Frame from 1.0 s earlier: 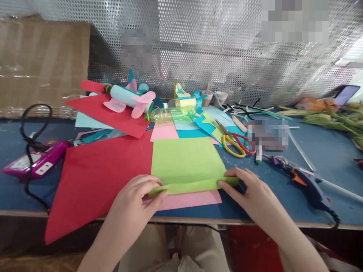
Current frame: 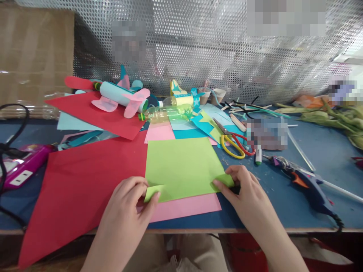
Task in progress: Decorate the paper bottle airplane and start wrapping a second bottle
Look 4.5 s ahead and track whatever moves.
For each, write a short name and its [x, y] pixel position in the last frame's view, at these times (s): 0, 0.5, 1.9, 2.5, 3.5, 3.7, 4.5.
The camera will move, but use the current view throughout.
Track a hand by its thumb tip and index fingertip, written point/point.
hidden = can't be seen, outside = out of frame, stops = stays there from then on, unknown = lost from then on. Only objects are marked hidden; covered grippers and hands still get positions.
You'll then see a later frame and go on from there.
left hand: [156, 190]/[146, 205] [154, 191]/[151, 192] [167, 223]/[178, 203] [159, 204]/[158, 175] [157, 184]/[143, 194] [156, 181]/[142, 192] [155, 181]/[141, 188]
right hand: [216, 179]/[226, 177] [216, 179]/[229, 175] [186, 222]/[180, 197] [210, 193]/[212, 175] [212, 185]/[227, 192] [212, 186]/[228, 192] [214, 179]/[228, 181]

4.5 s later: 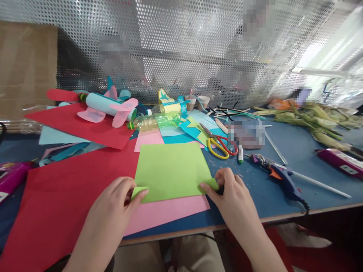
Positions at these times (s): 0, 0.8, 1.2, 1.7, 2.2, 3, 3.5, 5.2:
lime green paper sheet: [172, 172] [172, 172] [171, 172] [172, 172] [173, 174] [168, 175] [171, 129] [134, 115]
scissors with red and yellow handles: [216, 144] [216, 144] [216, 144] [216, 144] [216, 144] [216, 144] [216, 144] [191, 155]
left hand: [146, 189]/[133, 198] [177, 221]/[178, 201] [176, 220]/[177, 201] [173, 220]/[175, 202] [133, 221]/[140, 212] [151, 228]/[154, 211] [164, 182]/[163, 172] [148, 128]/[144, 118]
right hand: [203, 182]/[216, 182] [212, 182]/[210, 180] [189, 209]/[180, 195] [224, 203]/[212, 191] [228, 211]/[217, 192] [204, 172]/[207, 153] [205, 127]/[207, 110] [190, 138]/[182, 169]

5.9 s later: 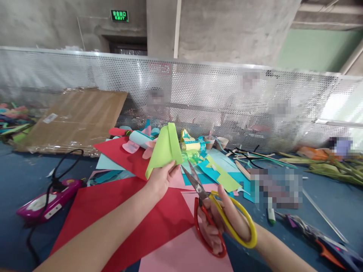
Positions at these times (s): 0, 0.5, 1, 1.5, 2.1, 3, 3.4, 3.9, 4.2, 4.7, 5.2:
lime green paper sheet: [166, 149] [169, 149] [174, 151] [176, 150] [177, 150] [176, 149] [175, 150] [180, 152] stops
left hand: [174, 161]/[171, 151] [177, 162]/[174, 153] [185, 166]/[182, 159] [188, 168]/[184, 158] [187, 168]/[184, 159] [187, 168]/[183, 156] [187, 168]/[185, 161] [191, 172]/[191, 170] stops
right hand: [216, 182]/[204, 220] [215, 182]/[203, 219] [219, 186]/[196, 214] [224, 189]/[191, 211] [223, 188]/[196, 216] [223, 188]/[199, 216] [225, 187]/[198, 216] [227, 185]/[194, 207] [226, 187]/[197, 209] [227, 184]/[200, 213] [229, 185]/[202, 212]

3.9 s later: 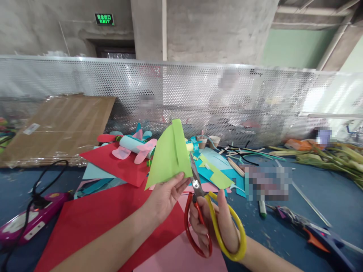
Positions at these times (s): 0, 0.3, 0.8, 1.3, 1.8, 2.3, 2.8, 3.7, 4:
lime green paper sheet: [170, 155] [171, 155] [170, 155] [169, 155] [172, 156] [172, 156] [184, 145] [186, 170] [187, 173]
scissors with red and yellow handles: [206, 211] [206, 211] [206, 211] [205, 210] [208, 209] [209, 209] [218, 197] [225, 212] [227, 215]
left hand: [182, 174]/[181, 173] [183, 175]/[183, 172] [183, 175]/[182, 173] [185, 174]/[181, 171] [186, 175]/[183, 174] [187, 176]/[183, 170] [188, 170]/[199, 185] [172, 176]/[174, 177] [174, 179]/[176, 182]
right hand: [216, 185]/[187, 210] [216, 187]/[190, 212] [216, 184]/[193, 216] [219, 185]/[194, 215] [219, 183]/[197, 214] [216, 184]/[197, 214] [219, 181]/[206, 200] [215, 204]/[227, 227] [218, 206]/[231, 230]

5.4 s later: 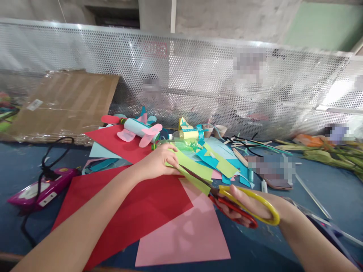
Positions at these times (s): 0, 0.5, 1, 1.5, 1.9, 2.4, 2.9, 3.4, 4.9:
lime green paper sheet: [192, 170] [191, 170] [183, 163] [181, 166] [180, 179] [179, 178] [180, 177] [174, 168] [165, 178]
scissors with red and yellow handles: [233, 200] [232, 200] [240, 194] [237, 200] [233, 206] [234, 203] [236, 204] [240, 196] [228, 202]
left hand: [179, 172]/[182, 174] [180, 173]/[179, 174] [165, 161]/[168, 154] [158, 153]/[162, 151] [156, 158]/[159, 158] [156, 161]/[160, 162] [162, 160]/[165, 159] [165, 153]/[165, 151] [164, 158]/[164, 154]
right hand: [224, 185]/[229, 213] [223, 183]/[231, 212] [242, 180]/[240, 206] unknown

